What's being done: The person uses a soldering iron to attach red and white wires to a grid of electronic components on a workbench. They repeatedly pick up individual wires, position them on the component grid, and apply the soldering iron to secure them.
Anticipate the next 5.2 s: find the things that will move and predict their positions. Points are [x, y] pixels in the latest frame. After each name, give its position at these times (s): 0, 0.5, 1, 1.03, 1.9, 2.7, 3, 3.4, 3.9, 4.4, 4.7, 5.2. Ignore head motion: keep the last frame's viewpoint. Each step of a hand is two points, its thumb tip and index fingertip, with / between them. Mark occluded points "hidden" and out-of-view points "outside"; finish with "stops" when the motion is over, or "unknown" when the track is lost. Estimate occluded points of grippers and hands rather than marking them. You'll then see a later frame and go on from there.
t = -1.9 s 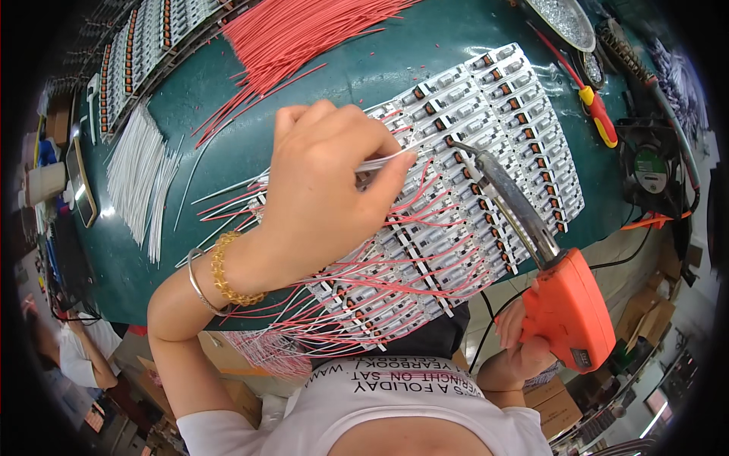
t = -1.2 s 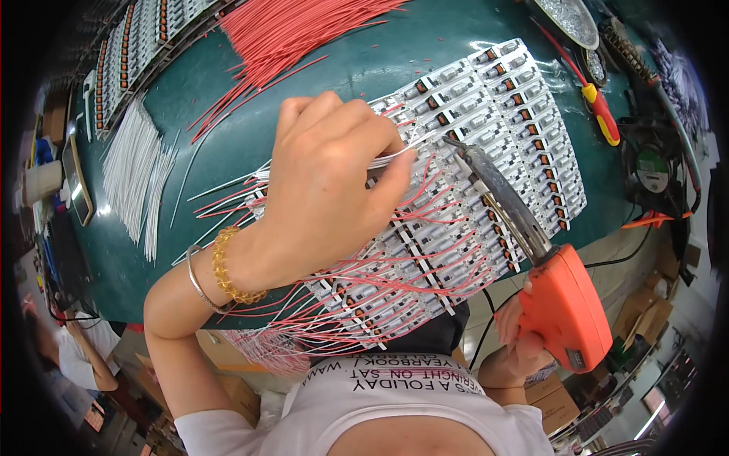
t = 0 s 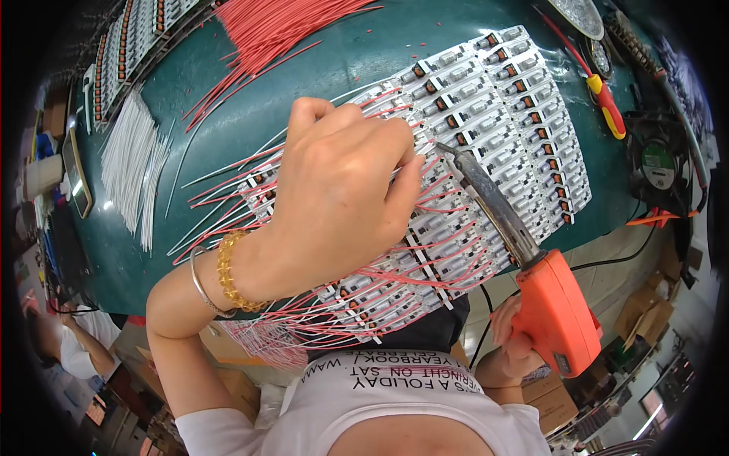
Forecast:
orange soldering gun: [550, 292] [564, 300] [555, 306] [555, 306] [561, 316] [562, 318] [553, 321] [548, 323] [582, 308] [580, 302] [576, 297] [580, 312]
bunch of white wires: [400, 169] [393, 170] [421, 176] [421, 177] [417, 190] [437, 189] [439, 195] [445, 194] hidden hidden hidden hidden
bunch of white wires: hidden hidden hidden hidden hidden hidden hidden hidden hidden hidden [160, 155] [145, 157]
left hand: [409, 159]/[397, 173] [408, 153]/[395, 164] [415, 174]/[407, 187] [415, 173]/[408, 186] [424, 183]/[418, 187] [422, 186]/[420, 191] [429, 202]/[429, 206] [433, 202]/[431, 209] [391, 197]/[395, 186] [172, 184]/[168, 185] [157, 176]/[152, 164] [145, 173]/[148, 167]
right hand: [505, 348]/[504, 322] [526, 358]/[532, 280] [521, 362]/[509, 328] [519, 359]/[503, 338] [532, 370]/[528, 295] [521, 378]/[534, 292] [521, 373]/[506, 352] [508, 373]/[499, 348] [553, 360]/[556, 284] [549, 351]/[553, 278] [549, 349]/[548, 278] [548, 360]/[551, 292]

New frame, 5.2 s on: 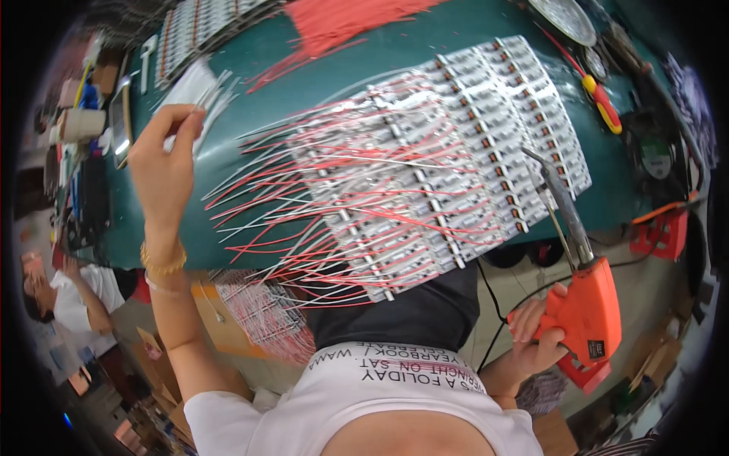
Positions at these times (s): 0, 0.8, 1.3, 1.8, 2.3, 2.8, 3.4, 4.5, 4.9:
orange soldering gun: [588, 292] [555, 312] [561, 317] [559, 325] [557, 329] [566, 334] [553, 340] [547, 347] [551, 352]
bunch of white wires: [205, 108] [421, 188] [418, 190] [428, 204] [429, 205] [430, 213] [441, 218] [463, 227] [463, 227]
left hand: [202, 121]/[206, 118] [431, 192]/[414, 193] [430, 190]/[414, 192] [441, 204]/[429, 206] [441, 204]/[427, 206] [442, 211]/[433, 214] [445, 215]/[439, 219] [458, 227]/[455, 231] [457, 228]/[454, 229]
right hand: [557, 341]/[558, 276] [519, 345]/[507, 321] [522, 363]/[537, 300] [525, 372]/[527, 316] [526, 359]/[513, 342] [534, 382]/[533, 308] [525, 368]/[505, 362] [515, 377]/[504, 366] [517, 383]/[503, 369]

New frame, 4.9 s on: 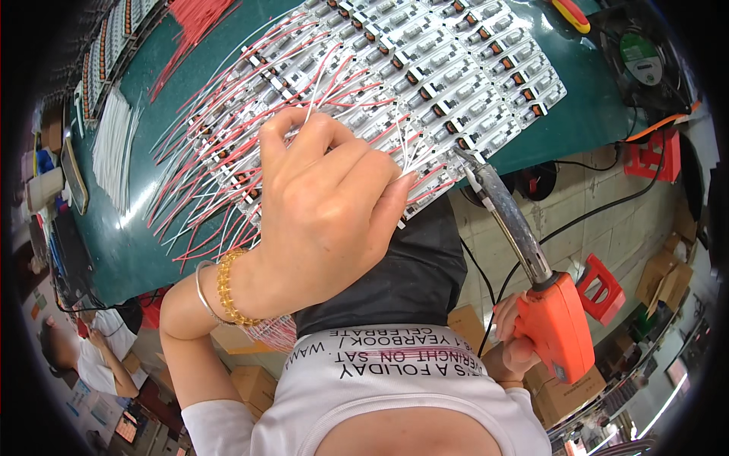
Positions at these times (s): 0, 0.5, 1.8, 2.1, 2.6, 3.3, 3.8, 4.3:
orange soldering gun: [554, 308] [566, 314] [571, 318] [601, 293] [594, 49] [582, 55] [585, 67] [572, 75]
bunch of white wires: [401, 176] [422, 187] [427, 186] [427, 187] outside [339, 0] [341, 1] [347, 9]
left hand: [394, 178]/[387, 181] [404, 188]/[400, 185] [414, 194]/[414, 195] [408, 192]/[413, 180] outside outside outside outside
right hand: [515, 353]/[501, 330] [526, 372]/[533, 286] [524, 373]/[542, 288] [550, 333]/[566, 253] [590, 127]/[573, 100] [575, 108]/[560, 91] [589, 127]/[562, 97] [558, 142]/[553, 119]

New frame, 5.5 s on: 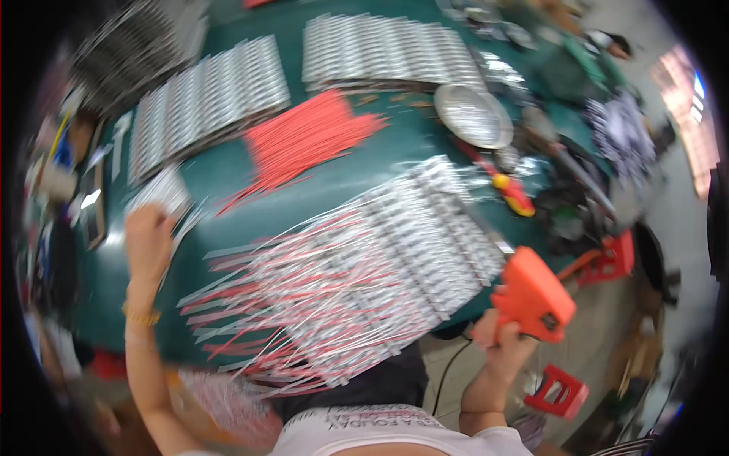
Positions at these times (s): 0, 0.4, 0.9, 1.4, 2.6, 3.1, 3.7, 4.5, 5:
orange soldering gun: [527, 283] [521, 290] [521, 256] [510, 260] [525, 283] [510, 285] [515, 288] [511, 294] [522, 299]
bunch of white wires: hidden [157, 212] [359, 191] [377, 208] [382, 219] [382, 222] [381, 221] [387, 233] [385, 232]
left hand: [166, 221]/[159, 223] [151, 206]/[150, 209] [377, 187]/[365, 190] [394, 206]/[379, 209] [400, 216]/[389, 220] [400, 219]/[389, 221] [401, 217]/[387, 220] [399, 230]/[390, 226] [399, 227]/[390, 225]
right hand: [512, 323]/[500, 286] [494, 326]/[497, 302] [499, 302]/[500, 285] [501, 300]/[492, 279] [510, 326]/[503, 287] [487, 326]/[493, 300] [494, 331]/[495, 294] [494, 337]/[495, 304] [508, 339]/[497, 300]

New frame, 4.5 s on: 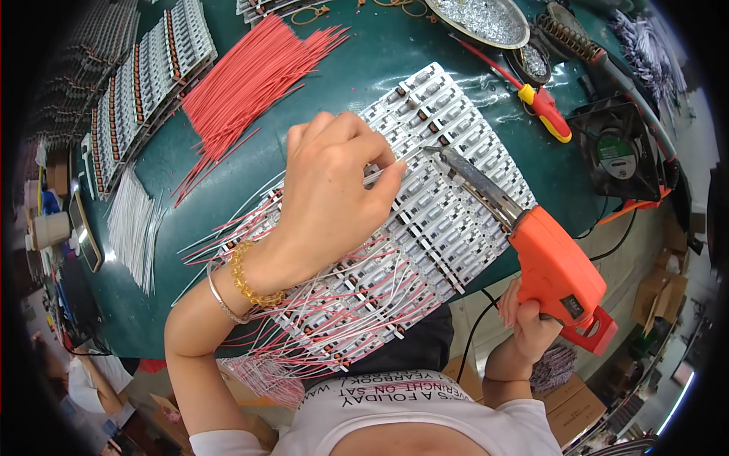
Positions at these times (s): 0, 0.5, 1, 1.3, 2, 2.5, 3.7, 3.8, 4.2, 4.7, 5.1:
orange soldering gun: [548, 247] [562, 258] [559, 274] [547, 269] [562, 288] [549, 286] [560, 299] [556, 300] [545, 297] [559, 302] [548, 306]
bunch of white wires: [376, 176] [373, 175] [382, 183] [384, 185] [390, 190] [399, 195] [406, 210] [404, 212] [407, 213] [405, 210] [414, 216]
left hand: [392, 169]/[379, 167] [391, 165]/[379, 164] [405, 175]/[391, 180] [403, 177]/[389, 184] [411, 182]/[397, 186] [413, 187]/[402, 192] [426, 205]/[416, 207] [424, 205]/[414, 209] [423, 204]/[413, 212] [424, 204]/[414, 210] [429, 208]/[422, 214]
right hand: [525, 309]/[528, 255] [542, 319]/[531, 252] [537, 332]/[529, 268] [517, 323]/[525, 272] [540, 343]/[528, 277] [515, 341]/[527, 289] [537, 351]/[528, 285] [532, 351]/[528, 288] [510, 350]/[518, 301] [530, 354]/[534, 289] [517, 357]/[516, 315]

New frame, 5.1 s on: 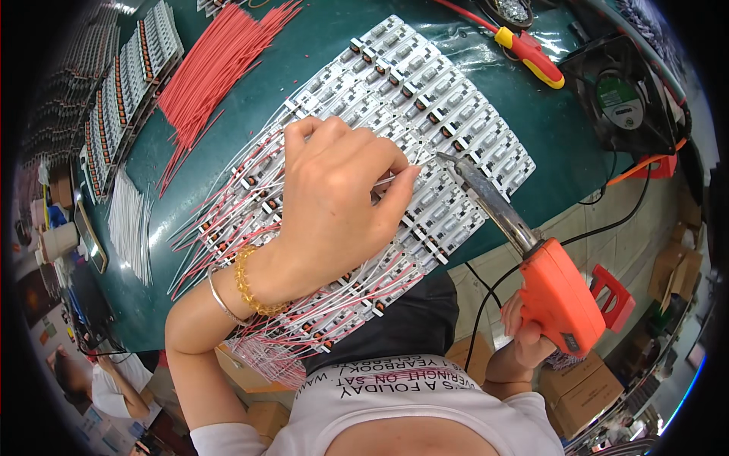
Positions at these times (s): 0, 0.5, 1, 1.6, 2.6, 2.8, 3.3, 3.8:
orange soldering gun: [555, 279] [568, 285] [593, 272] [595, 284] [560, 302] [560, 298] [559, 295] [574, 303]
bunch of white wires: hidden hidden hidden [135, 203] [391, 200] [392, 203] [395, 206] [396, 213]
left hand: [403, 171]/[394, 177] [404, 172]/[395, 176] [128, 218]/[123, 216] [139, 220]/[139, 218] [407, 194]/[394, 200] [409, 195]/[397, 200] [405, 196]/[398, 201] [415, 206]/[408, 208]
right hand: [519, 338]/[520, 290] [538, 345]/[540, 266] [563, 332]/[558, 252] [567, 340]/[560, 262] [520, 344]/[521, 301] [530, 344]/[535, 284] [525, 350]/[533, 278] [542, 357]/[536, 280]

